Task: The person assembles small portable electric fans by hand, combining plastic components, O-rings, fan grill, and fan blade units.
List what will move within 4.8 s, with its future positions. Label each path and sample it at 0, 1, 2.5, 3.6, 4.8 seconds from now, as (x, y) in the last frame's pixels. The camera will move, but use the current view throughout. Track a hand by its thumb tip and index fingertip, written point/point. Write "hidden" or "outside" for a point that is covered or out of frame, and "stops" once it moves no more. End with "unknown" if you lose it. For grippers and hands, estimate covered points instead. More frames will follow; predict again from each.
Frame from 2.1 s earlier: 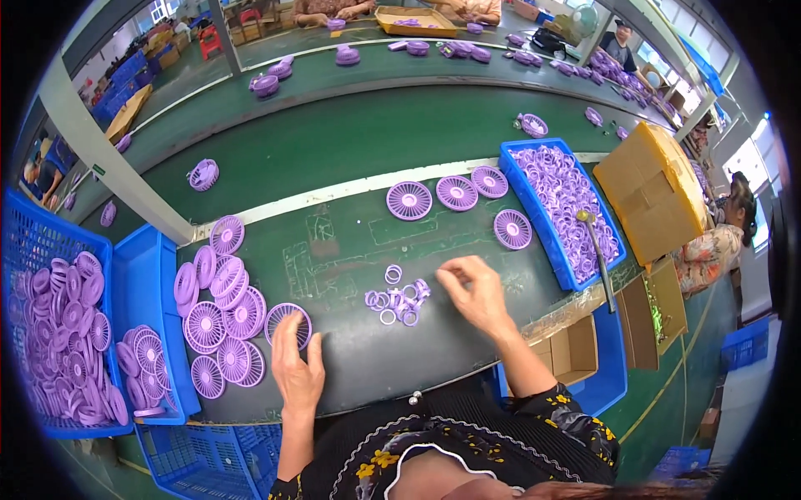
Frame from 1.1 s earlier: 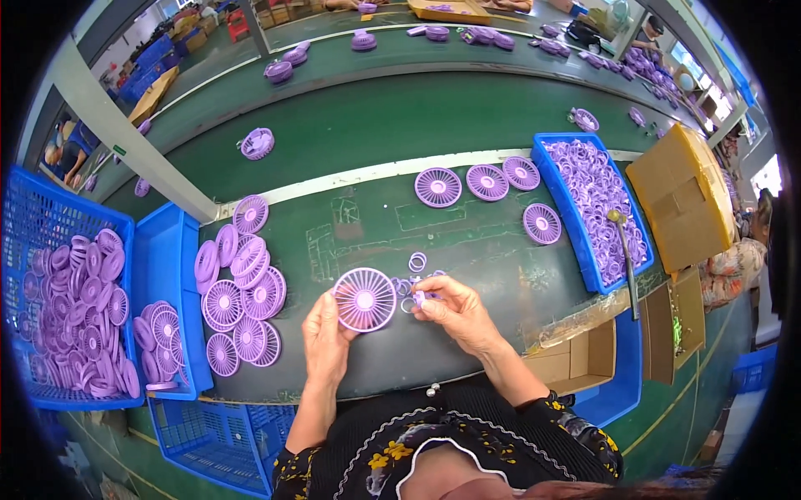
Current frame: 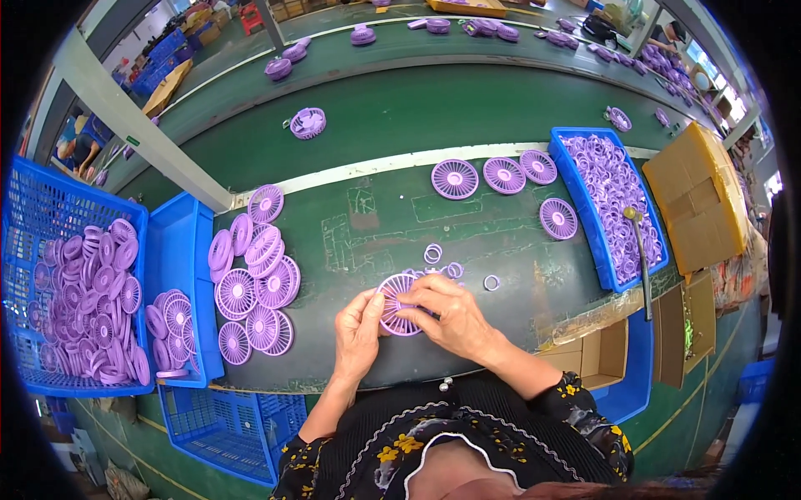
purple round fan grill: (402, 305) (510, 219) stops
purple round fan grill: (265, 203) (265, 203) (405, 283) (409, 287) (394, 206)
small purple ring: (492, 282) (494, 287) (428, 284) hidden hidden
left hand: (378, 296)/(391, 293) (509, 253)/(515, 227) (384, 292)/(393, 280) (411, 303)/(403, 282) (393, 221)/(391, 204)
right hand: (405, 316)/(403, 300) (495, 294)/(499, 293) (427, 298)/(425, 275) (416, 293)/(416, 280) (462, 288)/(461, 278)

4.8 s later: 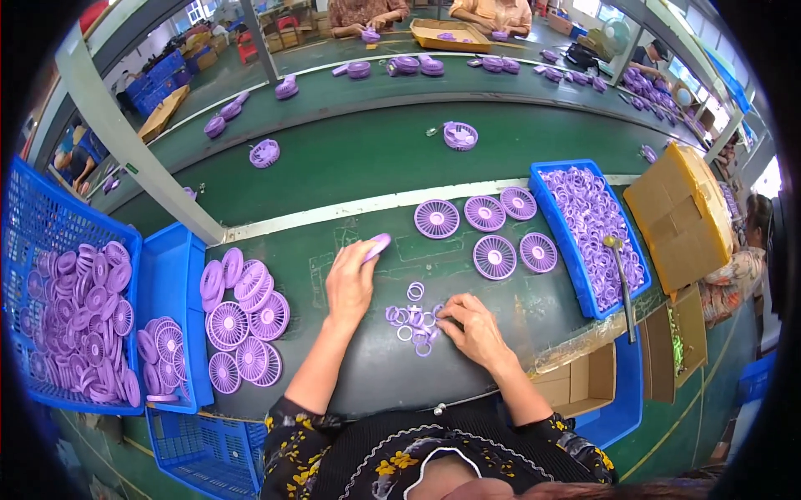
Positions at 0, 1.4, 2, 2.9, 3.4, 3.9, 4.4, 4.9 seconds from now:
purple round fan grill: (376, 246) (382, 224) stops
purple round fan grill: (232, 266) (334, 293) (385, 317) (389, 337) (334, 262) (337, 231) stops
purple round fan grill: (250, 280) (250, 280) (250, 280) (250, 280) (250, 280) (250, 280) (244, 280) (309, 284)
small purple ring: (439, 311) (419, 312) (395, 318) hidden hidden hidden hidden hidden
small purple ring: (416, 291) (416, 291) (416, 291) (416, 291) (414, 289) (431, 297) (424, 302) (415, 317)
left hand: (375, 260)/(374, 244) (308, 294)/(321, 294) (365, 314)/(380, 311) (384, 331)/(388, 327) (340, 268)/(331, 261) (343, 257)/(328, 234) (266, 280)/(232, 262) (314, 286)/(304, 271)
right hand: (443, 323)/(442, 313) (427, 315)/(418, 303) (400, 328)/(400, 307) (394, 348)/(390, 332) (427, 300)/(422, 291) (435, 303)/(437, 298) (425, 310)/(427, 308) (420, 321)/(415, 324)

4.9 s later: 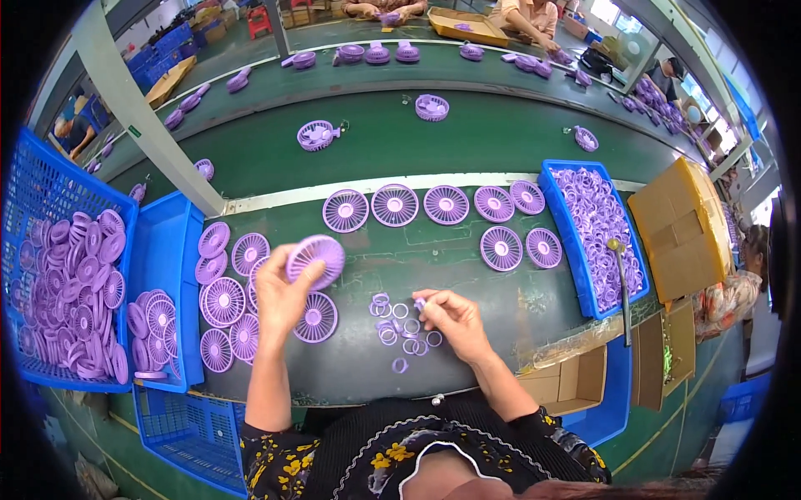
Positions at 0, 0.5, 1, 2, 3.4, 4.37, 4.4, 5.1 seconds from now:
purple round fan grill: (315, 262) (392, 298) (388, 307) (415, 334) (443, 308) (458, 250) stops
purple round fan grill: (314, 316) (314, 316) (314, 316) (314, 316) (314, 316) (314, 316) (314, 316) (339, 297)
small purple ring: hidden hidden hidden hidden hidden (443, 337) (444, 336) (421, 315)
left hand: (319, 265)/(309, 248) (371, 288)/(380, 285) (380, 297)/(387, 294) (414, 305)/(414, 312) (444, 319)/(438, 292) (462, 285)/(467, 257) (452, 287)/(456, 257) (327, 302)/(331, 291)
right hand: (425, 308)/(420, 311) (420, 310)/(416, 289) (397, 314)/(397, 298) (418, 337)/(417, 327) (447, 300)/(440, 296) (444, 348)/(447, 339) (446, 346)/(448, 338) (433, 320)/(422, 304)

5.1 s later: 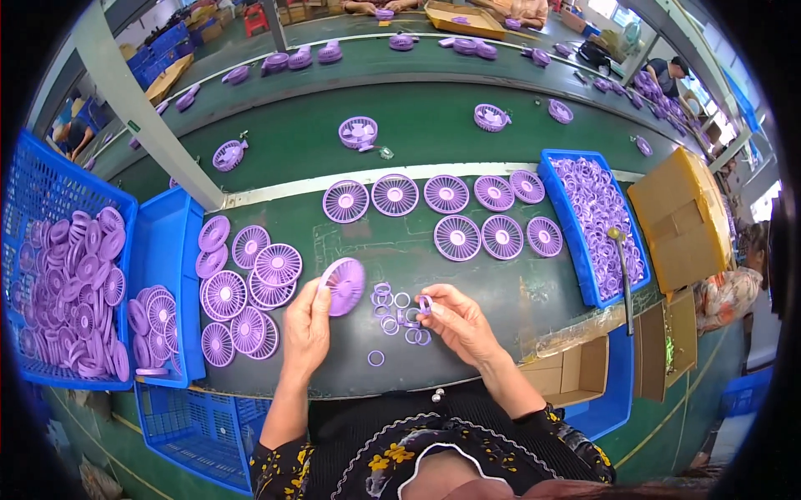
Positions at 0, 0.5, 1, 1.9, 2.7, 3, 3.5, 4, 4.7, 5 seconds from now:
purple round fan grill: (342, 286) (388, 293) (393, 297) (393, 318) (405, 240) stops
purple round fan grill: (278, 265) (278, 265) (278, 265) (278, 265) (278, 265) (278, 265) (322, 285) (393, 295) (407, 310) (407, 315)
small purple ring: (424, 304) (420, 295) (414, 290) hidden hidden hidden hidden hidden hidden hidden
small purple ring: hidden hidden hidden hidden (429, 340) (453, 325) (426, 314) (411, 300) hidden hidden
left hand: (329, 291)/(333, 281) (369, 295)/(379, 286) (369, 290)/(384, 289) (383, 298)/(392, 298) (413, 272)/(412, 243) (324, 266)/(296, 228) (339, 296)/(306, 263) (371, 284)/(383, 285) (394, 296)/(404, 297) (393, 296)/(403, 298)
right hand: (436, 308)/(425, 292) (421, 306)/(418, 286) (412, 303)/(412, 282) (400, 330)/(394, 313) (432, 349)/(435, 343) (456, 321)/(450, 315) (424, 311)/(417, 302) (412, 312)/(411, 290) (411, 319)/(411, 302) (409, 323)/(407, 307)

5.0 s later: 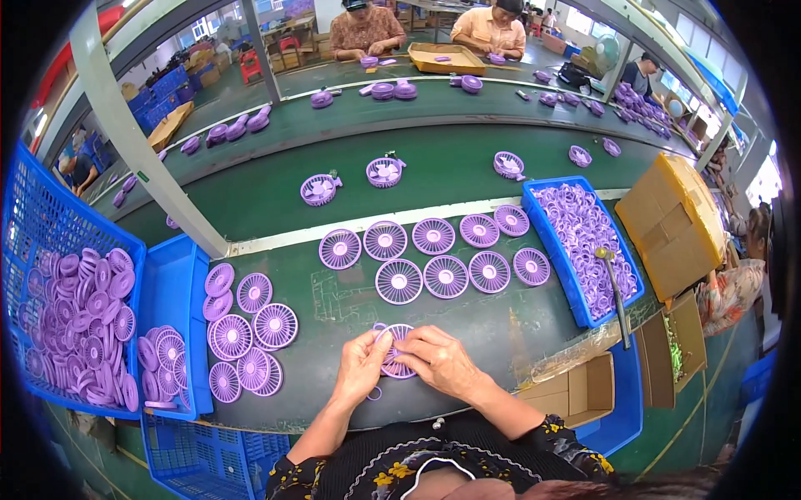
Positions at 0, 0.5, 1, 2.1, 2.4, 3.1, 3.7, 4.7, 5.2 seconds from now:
purple round fan grill: (398, 351) (420, 358) (523, 313) (541, 311) stops
purple round fan grill: (274, 325) (274, 325) (274, 325) (282, 323) (289, 330) (393, 336) (402, 340) (505, 319) (506, 323)
small purple ring: hidden hidden hidden (422, 356) (429, 356) (417, 339) (402, 338) hidden hidden
left hand: (387, 335)/(397, 337) (415, 352)/(419, 346) (412, 345)/(397, 312) (300, 339)/(273, 305) (301, 341)/(282, 318) (375, 329)/(386, 324) (387, 339)/(394, 333) (500, 357)/(506, 336) (307, 349)/(286, 327)
right hand: (402, 359)/(400, 345) (418, 361)/(420, 331) (515, 326)/(521, 316) (424, 356)/(429, 352) (429, 353)/(425, 345) (420, 348)/(415, 330) (405, 350)/(402, 334) (506, 343)/(508, 333) (414, 347)/(408, 340)

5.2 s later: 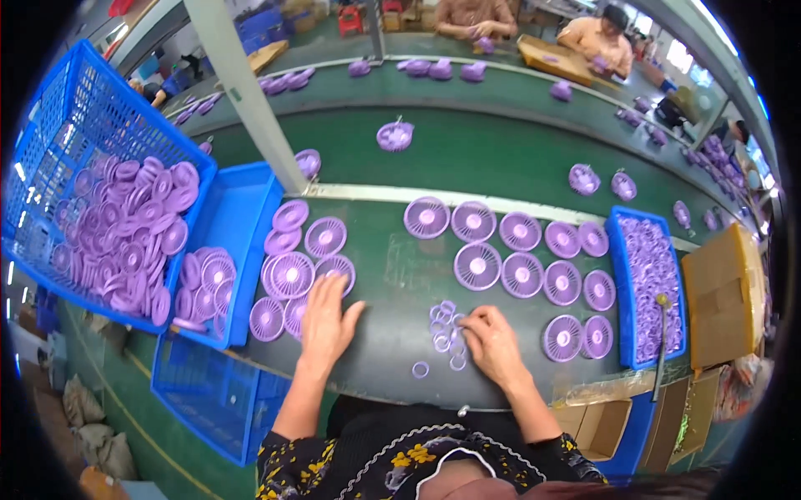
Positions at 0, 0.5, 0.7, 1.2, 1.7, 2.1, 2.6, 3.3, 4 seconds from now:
purple round fan grill: (334, 274) (332, 275) (357, 282) (402, 297) (424, 312) (429, 319) (443, 336) (507, 344) (515, 321)
small purple ring: (459, 321) (464, 326) (476, 330) (464, 322) (439, 316) hidden hidden hidden hidden
left hand: (361, 308)/(347, 281) (348, 292)/(339, 290) (360, 285)/(353, 285) (389, 300)/(389, 299) (406, 310)/(418, 302) (414, 313)/(426, 312) (427, 326)/(434, 326) (503, 346)/(504, 332) (500, 338)/(508, 318)
right hand: (467, 334)/(465, 325) (467, 337)/(469, 331) (478, 329)/(474, 327) (467, 317)/(463, 307) (439, 329)/(439, 307) (434, 329)/(435, 310) (439, 347)/(443, 331) (511, 338)/(501, 332) (528, 337)/(541, 323)

